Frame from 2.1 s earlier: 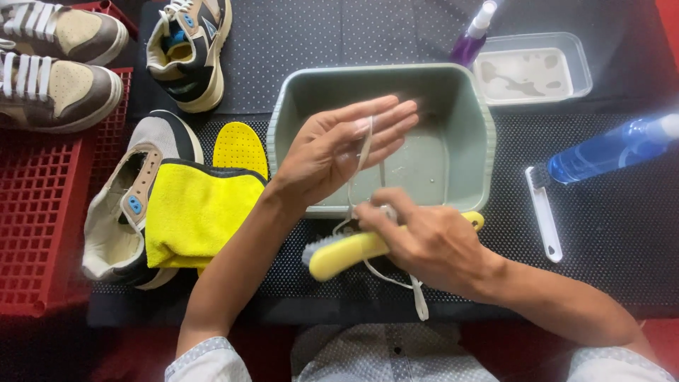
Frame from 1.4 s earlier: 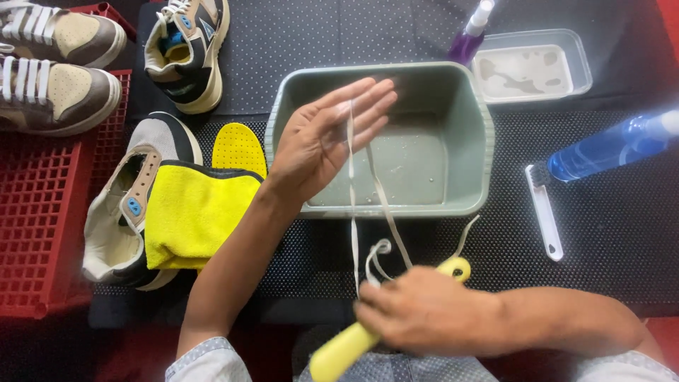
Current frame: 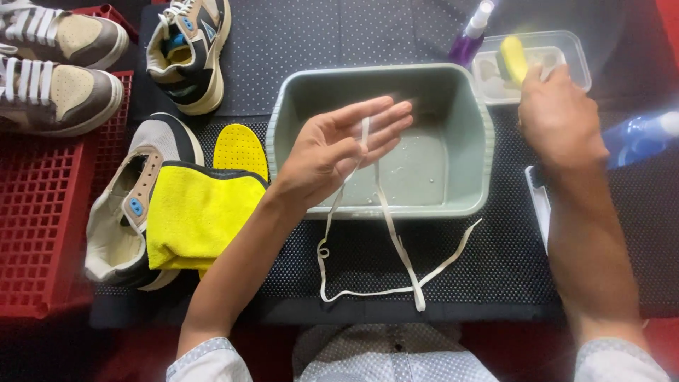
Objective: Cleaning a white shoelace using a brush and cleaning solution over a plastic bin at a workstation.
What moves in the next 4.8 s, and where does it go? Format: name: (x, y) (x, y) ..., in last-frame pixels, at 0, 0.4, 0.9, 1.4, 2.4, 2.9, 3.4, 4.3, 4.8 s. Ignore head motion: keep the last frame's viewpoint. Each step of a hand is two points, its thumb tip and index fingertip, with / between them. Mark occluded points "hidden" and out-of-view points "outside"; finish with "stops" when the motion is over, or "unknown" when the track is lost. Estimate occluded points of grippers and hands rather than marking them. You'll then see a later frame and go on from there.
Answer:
yellow scrub brush: (522, 72) (559, 64) (415, 168) (421, 117) (499, 117) (499, 193) (501, 231) stops
blue spray bottle: (632, 140) (632, 140) (632, 140) (632, 140) (632, 140) (632, 140) (600, 156) (413, 258) (412, 244)
left hand: (368, 157)/(392, 99) (365, 167)/(395, 100) (368, 164)/(384, 99) (377, 156)/(389, 99) (367, 166)/(384, 99) (362, 148)/(387, 102) (362, 141)/(390, 105) (344, 102)/(392, 109) (348, 104)/(394, 111)
right hand: (535, 78)/(540, 95) (561, 101)/(569, 77) (449, 187)/(415, 149) (437, 144)/(424, 100) (497, 141)/(519, 65) (493, 205)/(524, 168) (590, 137)/(641, 119) (407, 254)/(406, 192) (400, 240)/(403, 189)

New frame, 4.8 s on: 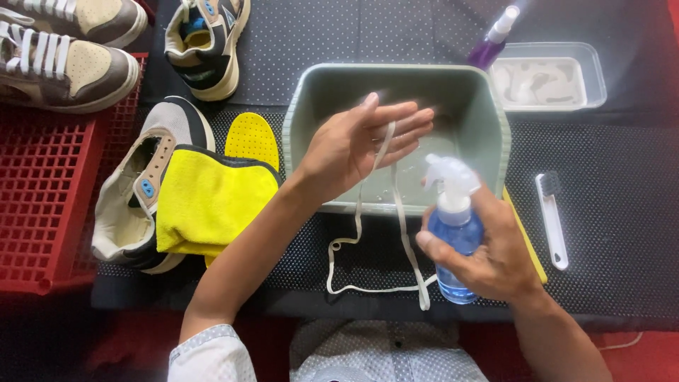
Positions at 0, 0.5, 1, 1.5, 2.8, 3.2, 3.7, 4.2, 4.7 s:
yellow scrub brush: (524, 233) (524, 233) (524, 233) (524, 233) (425, 173) (415, 191) (433, 147) (448, 120) (435, 125)
blue spray bottle: (456, 236) (623, 176) (619, 157) (634, 157) stops
left hand: (375, 97)/(418, 107) (389, 130)/(412, 103) (383, 153)/(408, 95) (388, 121)/(412, 99) (360, 99)/(404, 92) (359, 99)/(406, 89) (363, 99)/(410, 96) (378, 103)/(407, 105) (379, 107)/(407, 102)
right hand: (419, 236)/(424, 185) (646, 140)/(638, 142) (612, 126)/(619, 127) (632, 215)/(628, 204) (444, 199)/(421, 159) (434, 213)/(406, 179) (439, 177)/(431, 132) (446, 152)/(450, 98) (440, 158)/(433, 106)

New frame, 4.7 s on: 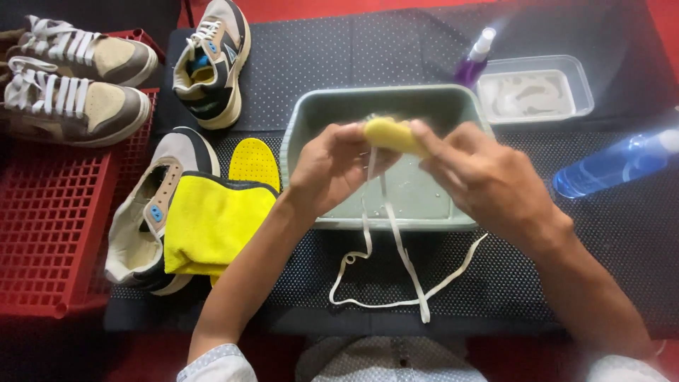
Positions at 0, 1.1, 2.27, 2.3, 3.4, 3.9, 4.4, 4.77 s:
white shoelace: (394, 225) (396, 229) (381, 224) (380, 224) (374, 239) (376, 220) (400, 226) (395, 231)
yellow scrub brush: (416, 142) (419, 161) (418, 146) (415, 152) (407, 208) (400, 264) (421, 276) (426, 289)
left hand: (363, 128)/(390, 122) (359, 124)/(395, 125) (365, 135)/(390, 133) (363, 135)/(390, 136) (352, 123)/(398, 122) (348, 124)/(395, 120) (351, 124)/(399, 120) (357, 126)/(400, 121)
right hand: (426, 172)/(415, 124) (436, 194)/(419, 147) (427, 178)/(418, 131) (426, 179)/(414, 132) (434, 231)/(403, 197) (431, 262)/(361, 234) (428, 271)/(434, 272) (428, 297)/(406, 270)

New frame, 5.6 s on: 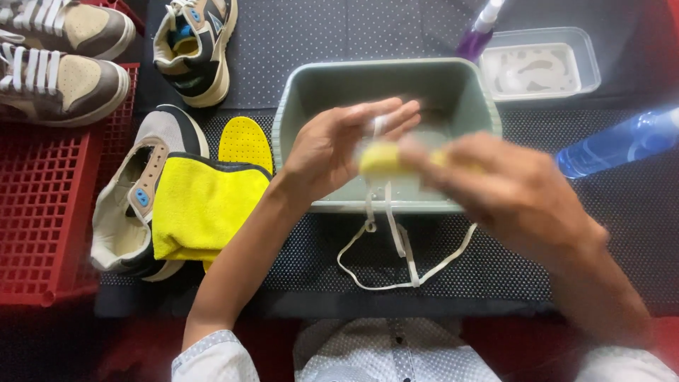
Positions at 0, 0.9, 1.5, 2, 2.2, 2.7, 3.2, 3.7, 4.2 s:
yellow scrub brush: (416, 161) (410, 198) (407, 197) (405, 189) (411, 137) (401, 154) (399, 153) (399, 161) (402, 148)
left hand: (370, 111)/(401, 107) (351, 97)/(396, 93) (352, 100)/(398, 96) (355, 105)/(397, 96) (357, 104)/(396, 100) (349, 101)/(388, 95) (346, 99)/(387, 91) (347, 98)/(387, 90) (366, 113)/(389, 93)
right hand: (440, 182)/(408, 159) (417, 220)/(384, 190) (432, 222)/(399, 185) (426, 216)/(396, 181) (415, 165)/(399, 120) (415, 179)/(393, 136) (409, 186)/(392, 136) (438, 192)/(394, 147) (413, 186)/(398, 131)

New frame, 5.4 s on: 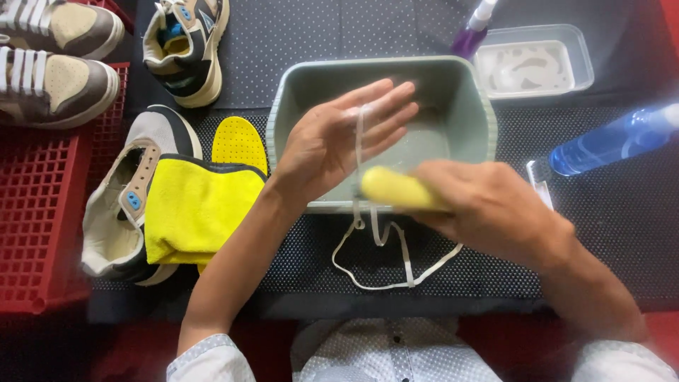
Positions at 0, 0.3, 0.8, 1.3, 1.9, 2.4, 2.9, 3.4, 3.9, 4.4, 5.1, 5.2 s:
white shoelace: (375, 221) (373, 206) (385, 206) (397, 211) (378, 197) (380, 190) (380, 226) (382, 221) (381, 224) (381, 222) (376, 198) (378, 219)
yellow scrub brush: (424, 194) (386, 242) (399, 257) (415, 269) (402, 229) (400, 217) (408, 199) (409, 179) (411, 196) (410, 188) (406, 226) (419, 160)
left hand: (362, 113)/(391, 82) (356, 111)/(397, 90) (361, 114)/(395, 85) (364, 131)/(403, 100) (358, 122)/(393, 93) (368, 121)/(399, 93) (365, 123)/(395, 98) (367, 119)/(396, 101) (345, 102)/(395, 104) (341, 98)/(397, 101) (349, 128)/(396, 91) (356, 130)/(401, 100)
right hand: (408, 214)/(413, 185) (398, 235)/(385, 227) (410, 262)/(409, 249) (414, 291)/(425, 269) (414, 252)/(376, 217) (416, 241)/(378, 206) (425, 226)/(390, 187) (424, 208)/(400, 165) (431, 224)/(403, 184) (426, 217)/(398, 179) (404, 250)/(417, 224) (402, 182)/(426, 164)

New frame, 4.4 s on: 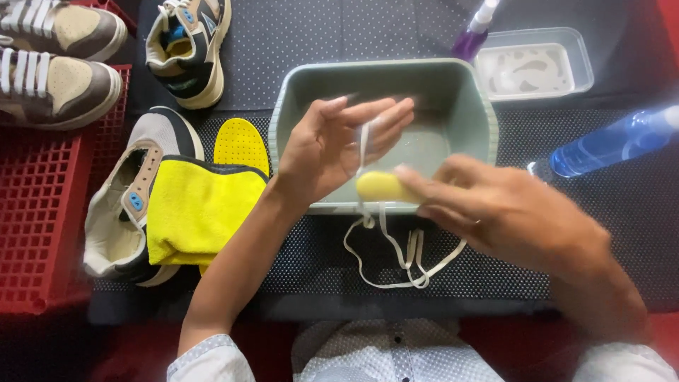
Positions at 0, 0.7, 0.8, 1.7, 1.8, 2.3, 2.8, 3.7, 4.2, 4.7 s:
white shoelace: (383, 223) (378, 199) (381, 220) (383, 222) (387, 222) (409, 219) (411, 219) (408, 219) (407, 211) (408, 207)
yellow scrub brush: (412, 189) (408, 227) (421, 161) (441, 125) (457, 114) (470, 113) (474, 119) (457, 127) (452, 138) (444, 140)
left hand: (344, 100)/(399, 102) (352, 129)/(399, 93) (359, 131)/(403, 102) (397, 178)/(413, 170) (395, 175)/(413, 155) (412, 180)/(425, 143) (402, 187)/(412, 112) (400, 184)/(405, 103) (398, 174)/(401, 96) (389, 177)/(402, 104)
right hand: (428, 218)/(401, 180) (406, 251)/(418, 225) (404, 183)/(428, 165) (404, 166)/(421, 132) (407, 151)/(425, 82) (420, 134)/(453, 93) (470, 156)/(466, 98) (461, 147)/(447, 107) (465, 153)/(446, 126) (449, 149)/(433, 129)

